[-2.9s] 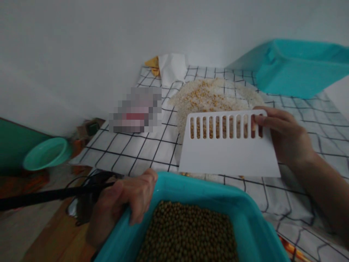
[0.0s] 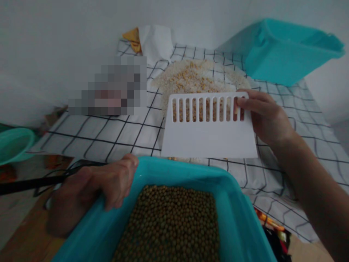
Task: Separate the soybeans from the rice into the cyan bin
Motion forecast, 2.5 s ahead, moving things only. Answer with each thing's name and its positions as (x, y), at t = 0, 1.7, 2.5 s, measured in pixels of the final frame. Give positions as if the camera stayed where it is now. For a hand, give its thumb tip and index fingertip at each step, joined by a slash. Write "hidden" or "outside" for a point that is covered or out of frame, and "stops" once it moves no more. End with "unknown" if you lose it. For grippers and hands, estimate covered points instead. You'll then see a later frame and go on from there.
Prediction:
white slotted plastic scraper: (209, 126) (219, 125) (219, 123)
right hand: (232, 104)/(240, 113) (238, 102)/(241, 106) (240, 99)/(248, 107)

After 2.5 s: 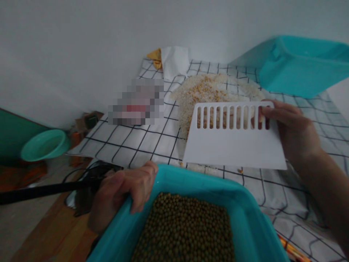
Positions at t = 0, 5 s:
white slotted plastic scraper: (235, 135) (217, 131)
right hand: (257, 113)/(266, 121) (247, 116)/(248, 128)

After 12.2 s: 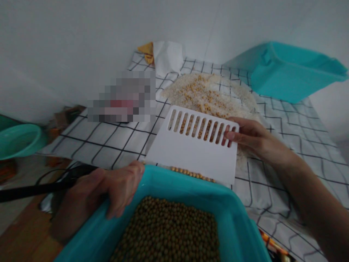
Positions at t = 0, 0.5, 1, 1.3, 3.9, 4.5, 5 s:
white slotted plastic scraper: (196, 145) (198, 147) (224, 103) (253, 89) (204, 121) (213, 151) (219, 121)
cyan bin with soybeans: (169, 224) (166, 234) (163, 245) (170, 251) outside outside (170, 248)
right hand: (223, 136)/(225, 140) (226, 138)/(226, 140) (262, 99)/(259, 110) (287, 90)/(279, 101) (232, 114)/(237, 120) (260, 149)/(257, 151) (257, 117)/(257, 124)

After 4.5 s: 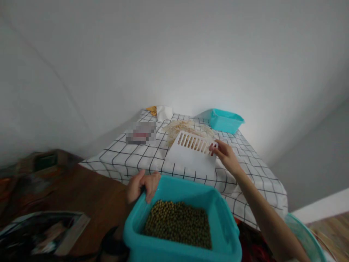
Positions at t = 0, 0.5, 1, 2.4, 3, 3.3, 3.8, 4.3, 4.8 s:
white slotted plastic scraper: (193, 153) (194, 139) (181, 142) (187, 142) (185, 145) (182, 153) (201, 131) (200, 130) (195, 132)
cyan bin with soybeans: (181, 222) (175, 205) hidden (171, 210) (173, 209) (174, 212) (178, 219) (179, 206) (177, 206)
left hand: (144, 171)/(144, 205) (139, 157)/(141, 186) unknown
right hand: (210, 145)/(213, 150) (207, 134)/(210, 139) (196, 137)/(198, 141) (201, 134)/(205, 141) (198, 136)/(202, 141) (196, 142)/(198, 145) (217, 128)/(213, 136) (214, 129)/(212, 128) (213, 128)/(211, 133)

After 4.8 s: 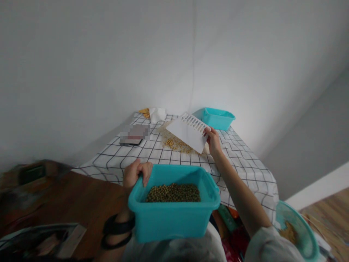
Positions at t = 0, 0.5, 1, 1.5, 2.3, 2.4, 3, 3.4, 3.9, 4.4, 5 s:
white slotted plastic scraper: (189, 131) (185, 136) (182, 139) (182, 139) (179, 145) (178, 146) (175, 148) (181, 141) (181, 144) (178, 146) (177, 149)
cyan bin with soybeans: (173, 201) (173, 201) (173, 201) (174, 201) (173, 200) (173, 201) (173, 200) (173, 201) (179, 199) stops
left hand: (142, 157)/(142, 184) (141, 157)/(143, 185) (142, 158)/(143, 187) (142, 158)/(143, 187) (142, 158)/(144, 186) (142, 158)/(144, 187) (143, 156)/(142, 186) (143, 157)/(143, 186) (149, 155)/(148, 184) (150, 156)/(152, 184) (150, 156)/(152, 184)
right hand: (205, 125)/(203, 130) (199, 128)/(198, 133) (197, 131)/(199, 137) (195, 132)/(198, 137) (192, 135)/(195, 139) (191, 136)/(194, 140) (189, 138)/(191, 143) (194, 133)/(197, 137) (193, 135)/(197, 138) (190, 137)/(193, 139) (190, 140)/(192, 142)

